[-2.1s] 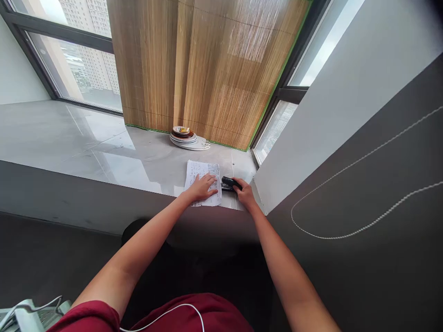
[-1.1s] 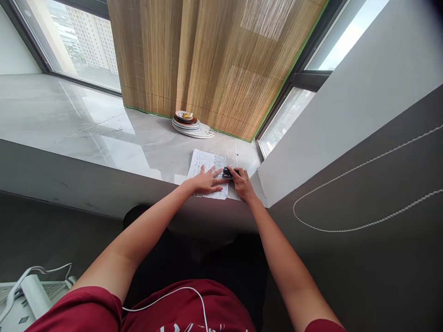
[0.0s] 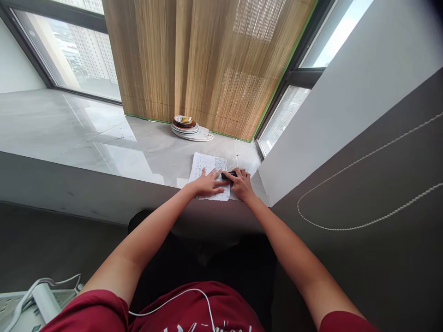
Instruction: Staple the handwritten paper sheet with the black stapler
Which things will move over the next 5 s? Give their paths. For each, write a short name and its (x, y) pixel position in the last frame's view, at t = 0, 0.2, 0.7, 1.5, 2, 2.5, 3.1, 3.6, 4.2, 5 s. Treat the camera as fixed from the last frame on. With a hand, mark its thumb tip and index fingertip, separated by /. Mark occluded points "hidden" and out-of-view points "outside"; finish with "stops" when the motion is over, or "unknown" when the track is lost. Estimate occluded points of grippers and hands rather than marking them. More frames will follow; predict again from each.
black stapler: (230, 176) (232, 175) (205, 165) (183, 163) (183, 163) (183, 163) (183, 163) (206, 163) (209, 165) (204, 165)
handwritten paper sheet: (210, 177) (210, 177) (207, 177) (225, 180) (185, 175) (182, 176) (207, 177) stops
left hand: (225, 191)/(230, 183) (225, 191)/(230, 183) (182, 159)/(184, 156) (159, 162)/(159, 157) (154, 161)/(156, 157) (148, 160)/(152, 159) (192, 169)/(195, 161) (195, 171)/(196, 164) (195, 171)/(195, 164) (195, 172)/(192, 160)
right hand: (234, 180)/(223, 171) (237, 179)/(228, 168) (210, 168)/(206, 157) (231, 157)/(232, 152) (186, 151)/(188, 147) (183, 151)/(184, 145) (210, 154)/(209, 152) (213, 165)/(213, 162) (216, 166)/(216, 161) (207, 166)/(207, 159)

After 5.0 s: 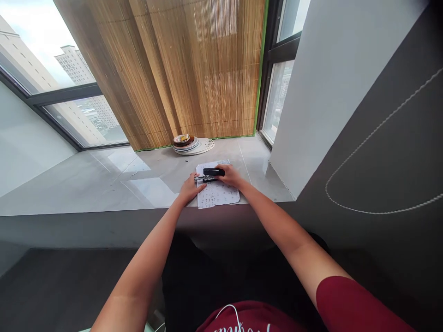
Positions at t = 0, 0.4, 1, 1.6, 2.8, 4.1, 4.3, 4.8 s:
left hand: (205, 185)/(199, 173) (184, 172)/(191, 169) (192, 173)/(194, 172) (207, 181)/(207, 184) (204, 176)/(205, 183) (185, 177)/(189, 177) (185, 177)/(188, 175) (192, 174)/(194, 176)
right hand: (215, 176)/(213, 169) (216, 172)/(208, 172) (216, 173)/(214, 167) (208, 183)/(206, 182) (241, 164)/(239, 162) (235, 164)/(230, 165) (229, 167)/(225, 169) (217, 174)/(215, 166)

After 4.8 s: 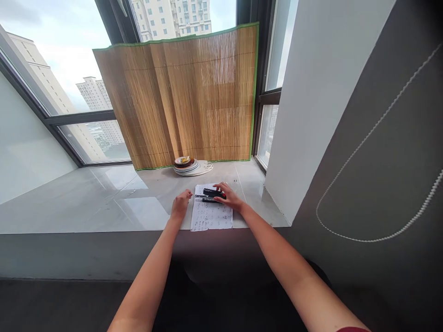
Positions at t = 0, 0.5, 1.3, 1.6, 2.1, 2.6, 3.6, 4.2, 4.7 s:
black stapler: (213, 196) (214, 196) (212, 199) (212, 198) (218, 194) (217, 196) (213, 199) (216, 192) (243, 194)
left hand: (191, 194)/(193, 197) (195, 196)/(198, 193) (199, 200)/(202, 199) (200, 200)/(202, 199) (200, 199)/(203, 198) (199, 200)/(203, 202) (201, 202)/(201, 203) (201, 200)/(196, 200) (209, 205)/(211, 205)
right hand: (215, 196)/(213, 187) (216, 200)/(211, 191) (214, 200)/(209, 195) (214, 200)/(209, 194) (218, 194)/(215, 188) (217, 195)/(214, 189) (213, 198)/(209, 192) (216, 193)/(213, 186) (244, 191)/(240, 187)

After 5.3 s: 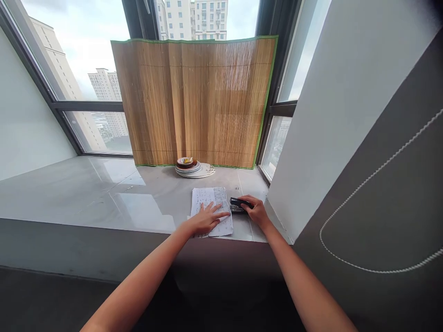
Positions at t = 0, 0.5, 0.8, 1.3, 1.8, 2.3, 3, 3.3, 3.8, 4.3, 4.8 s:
black stapler: (240, 206) (235, 205) (234, 206) (234, 205) (234, 206) (238, 192) (236, 199) (188, 187) stops
handwritten paper sheet: (211, 211) (212, 211) (213, 211) (212, 211) (213, 211) (212, 211) (240, 218) (241, 218) (192, 216) (215, 215) (219, 214)
left hand: (219, 221)/(230, 215) (220, 223)/(233, 216) (220, 224)/(233, 216) (220, 224)/(233, 217) (220, 224)/(233, 216) (220, 220)/(230, 213) (168, 203)/(172, 201) (168, 203)/(171, 201) (167, 203)/(171, 201) (168, 204)/(174, 201) (200, 212)/(205, 203)
right hand: (242, 204)/(237, 199) (238, 205)/(228, 201) (239, 207)/(227, 202) (239, 207)/(226, 203) (236, 209)/(224, 205) (240, 198)/(239, 193) (238, 204)/(239, 201) (237, 192)/(234, 189) (194, 191)/(193, 185) (212, 192)/(212, 185) (225, 185)/(222, 186)

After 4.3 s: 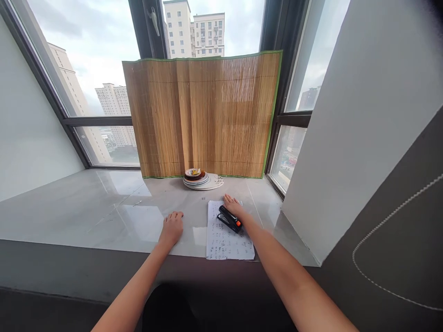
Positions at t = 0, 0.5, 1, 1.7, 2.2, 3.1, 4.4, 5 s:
black stapler: (230, 219) (230, 219) (256, 223) (248, 231) (243, 227) (242, 217) (237, 219) (236, 218)
left hand: (180, 220)/(185, 217) (214, 229)/(218, 218) (216, 229)/(218, 220) (218, 228)/(216, 218) (218, 228)/(215, 216) (206, 215)/(208, 212) (227, 224)/(222, 232) (227, 225)/(224, 229)
right hand: (224, 205)/(222, 198) (237, 198)/(234, 199) (236, 222)/(232, 213) (250, 211)/(247, 219) (239, 220)/(239, 216) (240, 218)/(240, 213) (252, 209)/(248, 209) (263, 208)/(260, 202)

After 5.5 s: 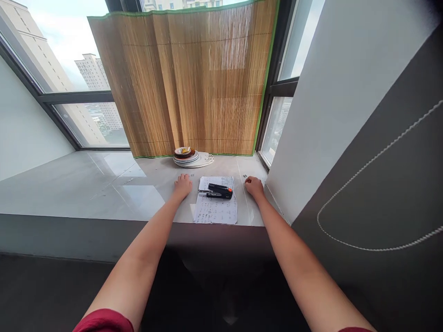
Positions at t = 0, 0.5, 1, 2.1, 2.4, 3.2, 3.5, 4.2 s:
left hand: (190, 181)/(191, 177) (189, 186)/(194, 184) (186, 191)/(193, 189) (201, 192)/(204, 189) (202, 195)/(205, 192) stops
right hand: (248, 183)/(243, 182) (247, 184)/(243, 183) (244, 186)/(242, 184) (221, 194)/(217, 187) (221, 195)/(216, 188) (222, 195)/(217, 188) (222, 195)/(217, 188) (227, 189)/(224, 183)

